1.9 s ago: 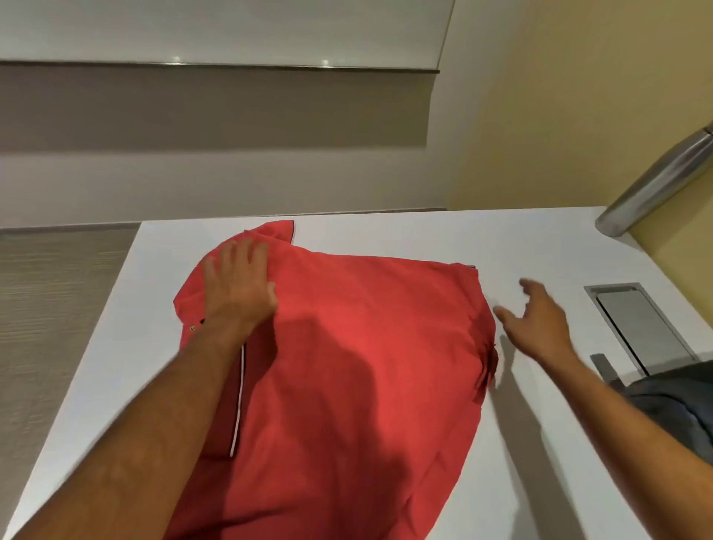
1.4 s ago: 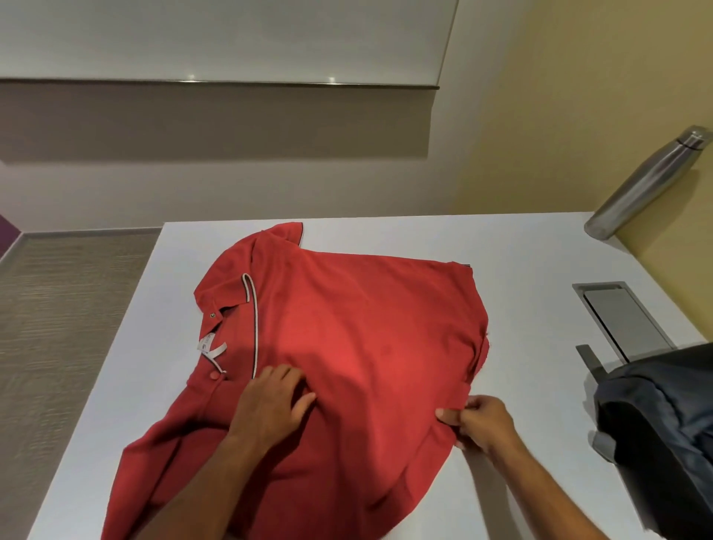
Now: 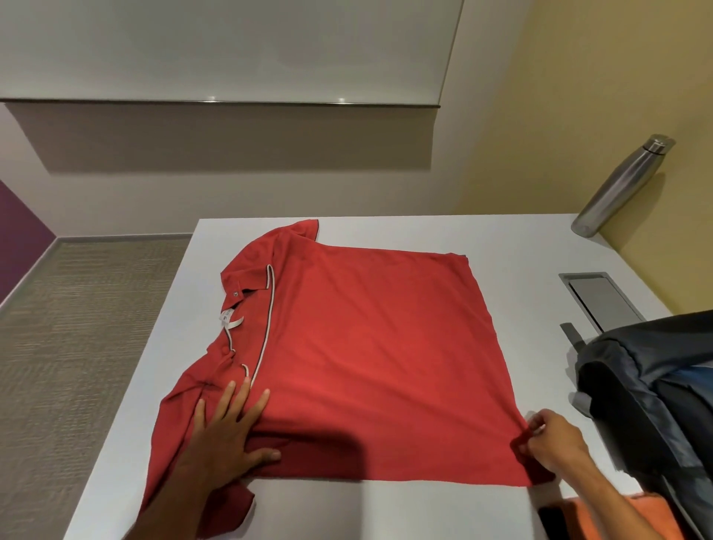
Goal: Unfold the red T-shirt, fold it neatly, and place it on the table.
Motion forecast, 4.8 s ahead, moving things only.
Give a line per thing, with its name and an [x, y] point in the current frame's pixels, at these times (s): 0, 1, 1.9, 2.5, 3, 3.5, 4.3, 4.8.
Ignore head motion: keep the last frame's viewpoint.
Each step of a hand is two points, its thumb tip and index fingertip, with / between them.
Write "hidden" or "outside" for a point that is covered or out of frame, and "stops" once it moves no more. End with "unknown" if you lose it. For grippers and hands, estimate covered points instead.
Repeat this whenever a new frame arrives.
left hand: [277, 457]/[263, 408] [211, 393]/[194, 382] [114, 392]/[108, 387] [223, 378]/[220, 360] [238, 432]/[207, 379] [225, 479]/[200, 407] [157, 486]/[146, 483] [116, 487]/[118, 506]
right hand: [527, 449]/[529, 432] [292, 290]/[297, 278] [180, 234]/[173, 250] [279, 320]/[280, 317] [390, 409]/[411, 375] [421, 409]/[444, 367] outside/[218, 523] outside

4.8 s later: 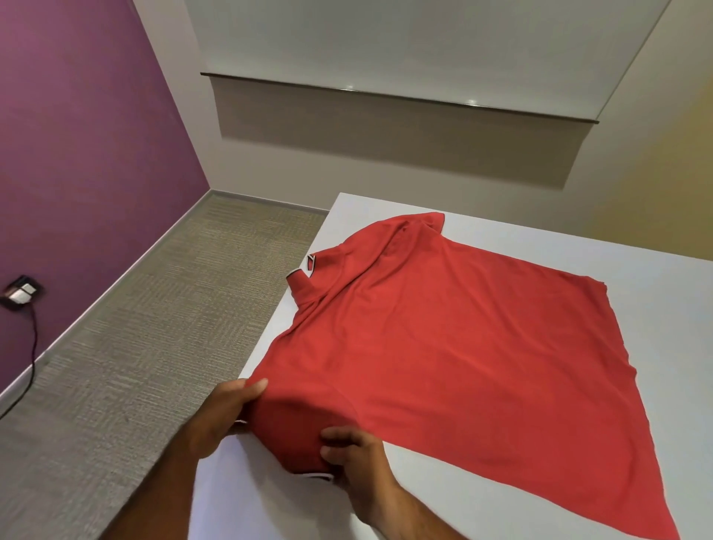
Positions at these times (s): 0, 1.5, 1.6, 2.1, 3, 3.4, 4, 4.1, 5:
red polo T-shirt: [451, 356] [433, 365] [433, 365] [433, 365] [433, 365] [423, 357] [426, 359] [426, 360] [431, 357]
left hand: [272, 382]/[268, 398] [364, 443]/[337, 388] [367, 417]/[342, 376] [394, 261]/[378, 248] [381, 244]/[348, 232] [392, 223]/[377, 223] [404, 220]/[385, 210] [399, 220]/[378, 210] [410, 249]/[402, 222]
right hand: [321, 465]/[317, 445] [540, 437]/[582, 416] [548, 426]/[586, 413] [559, 314]/[580, 309] [542, 288]/[566, 279] stops

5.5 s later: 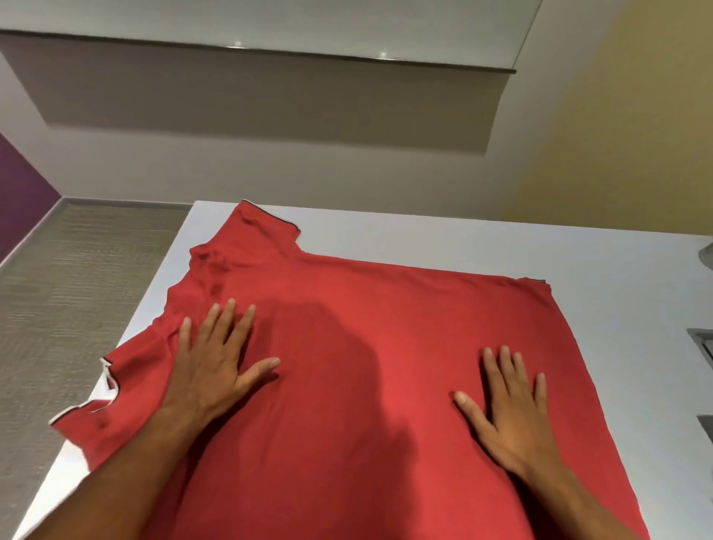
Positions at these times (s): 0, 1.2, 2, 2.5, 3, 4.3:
red polo T-shirt: [356, 418] [356, 418] [353, 410] [366, 400] [365, 378] [376, 383]
left hand: [276, 359]/[251, 310] outside/[226, 474] outside outside [186, 422]/[202, 400] [171, 465]/[157, 451]
right hand: [461, 394]/[489, 351] outside outside outside [640, 475]/[606, 459] [309, 423]/[304, 416]

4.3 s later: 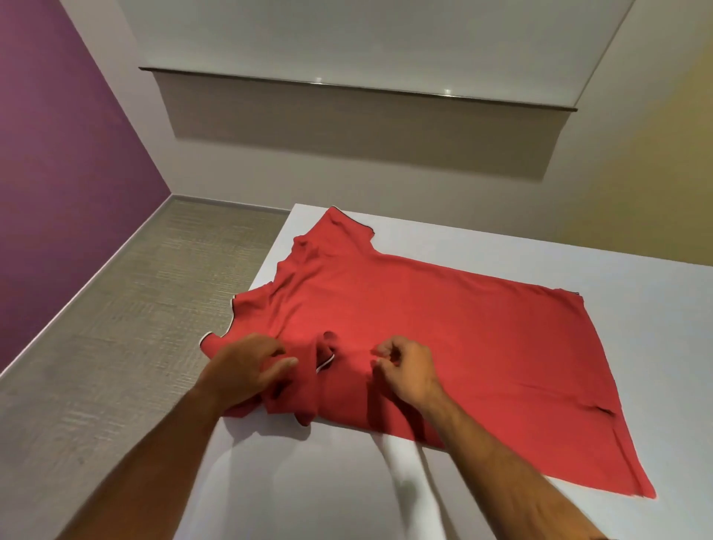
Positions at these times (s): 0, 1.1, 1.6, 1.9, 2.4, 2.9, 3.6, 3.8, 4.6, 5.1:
red polo T-shirt: [429, 356] [416, 359] [420, 355] [421, 353] [409, 350] [424, 345] [424, 345] [424, 345] [420, 340] [414, 341]
left hand: [300, 365]/[285, 360] [264, 313]/[258, 326] [306, 334]/[306, 308] [297, 286]/[284, 294] [260, 329]/[275, 327] [280, 324]/[287, 323] [372, 260]/[381, 242] [355, 246]/[351, 226] [316, 230]/[309, 233] [287, 233]/[285, 236]
right hand: [382, 364]/[379, 359] [347, 310]/[352, 317] [341, 319]/[341, 315] [344, 313]/[347, 308] [338, 352]/[335, 349] [376, 352]/[369, 344] [573, 308]/[566, 294] [566, 310]/[570, 287] [562, 298]/[565, 294] [603, 309]/[598, 312]

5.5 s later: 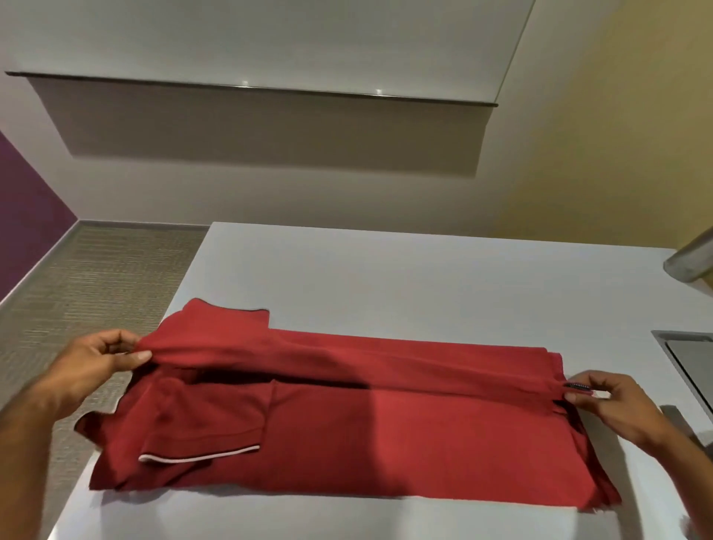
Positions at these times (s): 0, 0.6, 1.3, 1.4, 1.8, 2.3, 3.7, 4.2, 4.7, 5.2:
red polo T-shirt: [351, 412] [350, 413] [348, 414] [349, 414] [346, 418] [347, 417] [339, 415] [339, 413] [339, 414] [298, 414]
left hand: [141, 369]/[144, 357] [141, 362]/[139, 373] [168, 373]/[153, 377] [162, 369]/[152, 371] [143, 400]/[130, 389] [183, 350]/[163, 351] [325, 385]/[295, 328] [419, 421]/[392, 381] [424, 411]/[395, 358] [431, 385]/[435, 370]
right hand: [570, 410]/[565, 397] [534, 395]/[532, 393] [347, 400]/[350, 396] [348, 402]/[351, 407] [350, 422]/[354, 426] [303, 382]/[289, 371] [513, 391]/[552, 367] [529, 408]/[554, 411] [538, 411]/[544, 393] [432, 334]/[422, 370]

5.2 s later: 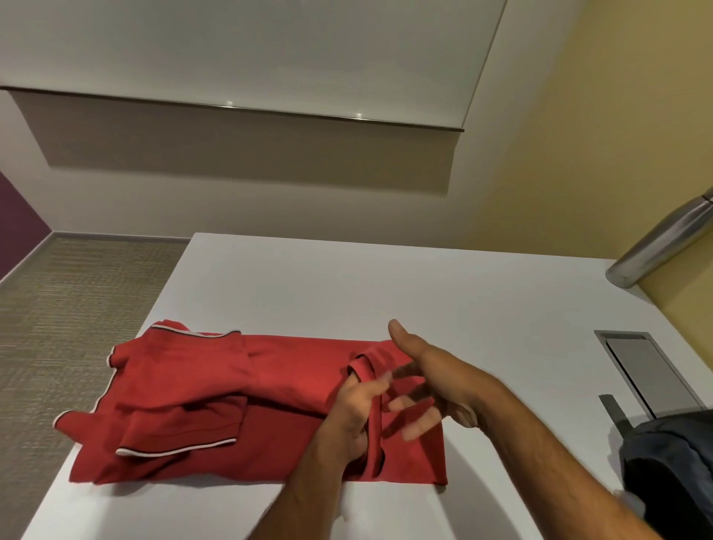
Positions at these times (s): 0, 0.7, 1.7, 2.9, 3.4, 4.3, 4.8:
red polo T-shirt: [273, 406] [248, 411] [272, 413] [326, 424] [319, 433] [360, 352] [353, 424]
left hand: [394, 375]/[399, 363] [270, 389]/[264, 354] [385, 385]/[395, 378] [263, 413]/[256, 389] [342, 452]/[300, 388] [306, 356]/[322, 356] [308, 453]/[292, 397]
right hand: [387, 323]/[381, 356] [373, 394]/[394, 399] [416, 363]/[396, 366] [329, 427]/[365, 373] [340, 440]/[343, 416] [366, 402]/[345, 374] [339, 485]/[348, 435]

